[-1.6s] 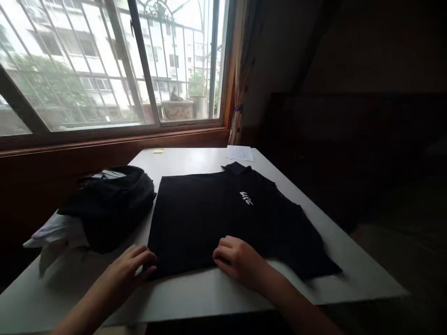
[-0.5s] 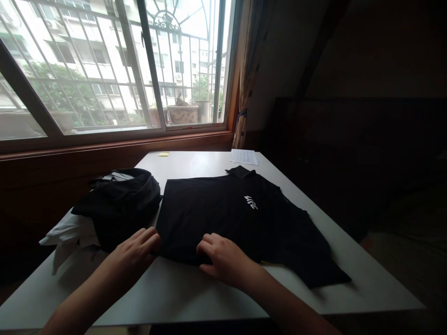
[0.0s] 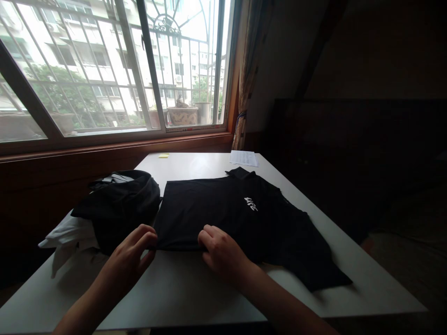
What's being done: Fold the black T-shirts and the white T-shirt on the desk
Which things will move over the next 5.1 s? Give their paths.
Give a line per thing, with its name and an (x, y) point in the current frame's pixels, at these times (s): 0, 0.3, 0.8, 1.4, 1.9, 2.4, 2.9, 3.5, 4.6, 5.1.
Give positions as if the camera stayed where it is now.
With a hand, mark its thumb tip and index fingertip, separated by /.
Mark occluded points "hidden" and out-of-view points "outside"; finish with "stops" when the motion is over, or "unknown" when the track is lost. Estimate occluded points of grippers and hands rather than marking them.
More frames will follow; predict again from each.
black polo shirt with white logo: (232, 219) (232, 222) (231, 224) (230, 224) (231, 225) (231, 223) (231, 229) stops
left hand: (151, 248)/(156, 247) (152, 260)/(153, 261) (152, 268)/(157, 262) (147, 265)/(156, 257) (146, 275)/(151, 279) (142, 253)/(142, 259) (133, 270)/(146, 271) (169, 278)/(175, 282) (196, 282)/(200, 288) (195, 277)/(201, 275)
right hand: (209, 250)/(202, 249) (212, 257)/(203, 258) (202, 272)/(200, 266) (273, 264)/(270, 267) (286, 266)/(283, 270) (292, 253)/(285, 255) (290, 272)/(285, 279) (283, 276)/(281, 282) (231, 285)/(229, 290) (236, 276)/(233, 277)

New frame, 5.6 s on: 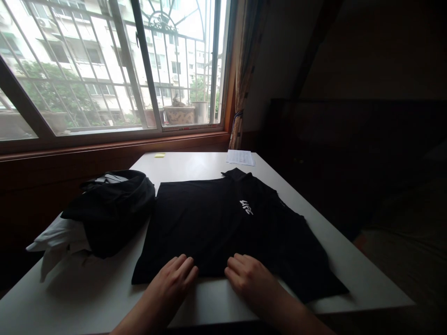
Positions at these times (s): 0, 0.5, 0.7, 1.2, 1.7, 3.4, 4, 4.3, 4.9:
left hand: (184, 276)/(194, 277) (193, 282)/(196, 286) (217, 279)/(217, 282) (220, 278)/(221, 281) (221, 279)/(222, 279) (218, 277)/(221, 280) (238, 280)/(239, 283) (233, 277)/(235, 276) (225, 270)/(228, 272)
right hand: (234, 272)/(232, 282) (247, 290)/(235, 285) (248, 291)/(236, 285) (287, 277)/(281, 275) (302, 278)/(293, 281) unknown

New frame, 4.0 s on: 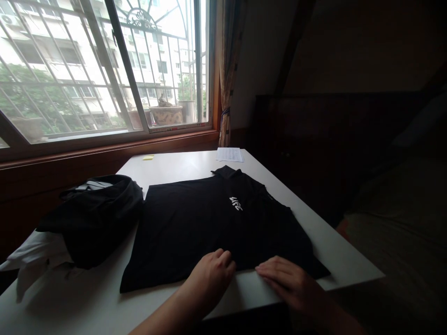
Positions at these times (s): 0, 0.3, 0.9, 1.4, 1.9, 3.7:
black polo shirt with white logo: (217, 224) (217, 224) (217, 223) (217, 223) (217, 224) (216, 234)
left hand: (227, 274)/(228, 277) (223, 272)/(225, 271) (215, 267)/(218, 267) (210, 265)/(215, 270) (210, 262)/(210, 264) (124, 296)/(132, 303)
right hand: (269, 280)/(255, 273) (266, 266)/(260, 268) (268, 261)/(265, 265) (272, 257)/(264, 260) (279, 262)/(263, 266) (232, 282)/(232, 286)

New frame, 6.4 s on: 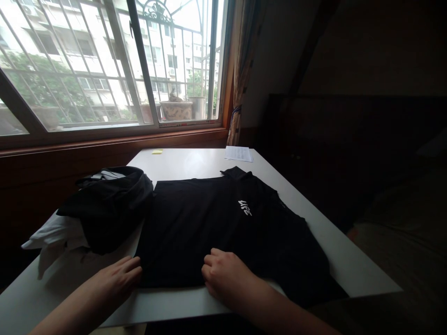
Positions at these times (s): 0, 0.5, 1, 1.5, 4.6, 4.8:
left hand: (128, 274)/(138, 281) (125, 276)/(138, 280) (145, 264)/(155, 267) (152, 268)/(158, 275) unknown
right hand: (208, 282)/(211, 284) (212, 285)/(214, 291) (214, 270)/(209, 269) (220, 268)/(217, 273) (247, 285)/(243, 290) (251, 287)/(244, 289)

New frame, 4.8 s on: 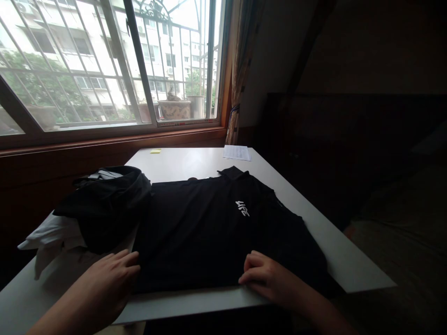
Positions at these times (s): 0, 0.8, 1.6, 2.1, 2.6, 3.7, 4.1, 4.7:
left hand: (131, 280)/(136, 284) (181, 294)/(200, 274) (170, 280)/(171, 290) (176, 282)/(173, 291) (224, 290)/(223, 283) (244, 273)/(240, 272) (242, 271)/(244, 272) (251, 280)/(248, 273)
right hand: (248, 284)/(241, 287) (265, 277)/(263, 282) (283, 284)/(277, 288) (276, 278)/(275, 282) (291, 290)/(284, 284) (279, 269)/(275, 268) (282, 266)/(280, 270) (288, 275)/(283, 277)

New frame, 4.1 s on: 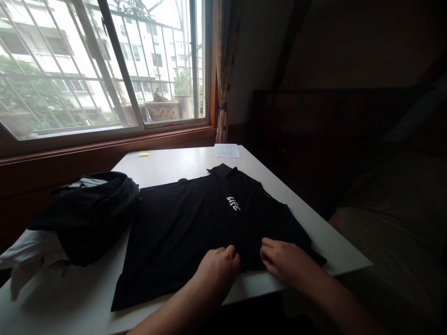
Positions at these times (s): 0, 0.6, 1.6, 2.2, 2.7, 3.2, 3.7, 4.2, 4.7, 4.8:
black polo shirt with white logo: (213, 227) (214, 229) (214, 224) (211, 218) stops
left hand: (232, 267)/(234, 268) (240, 275)/(237, 269) (193, 212)/(191, 200) (181, 210)/(183, 199) (212, 264)/(212, 261) (214, 251)/(215, 251) (214, 250)/(216, 251) (210, 243)/(213, 250) stops
right hand: (269, 258)/(267, 263) (274, 266)/(270, 269) (263, 248)/(258, 231) (268, 250)/(265, 244) (278, 265)/(276, 267) (262, 251)/(257, 252) (255, 246)/(253, 250) (256, 257)/(255, 260) (265, 262)/(258, 264) (266, 259)/(257, 260)

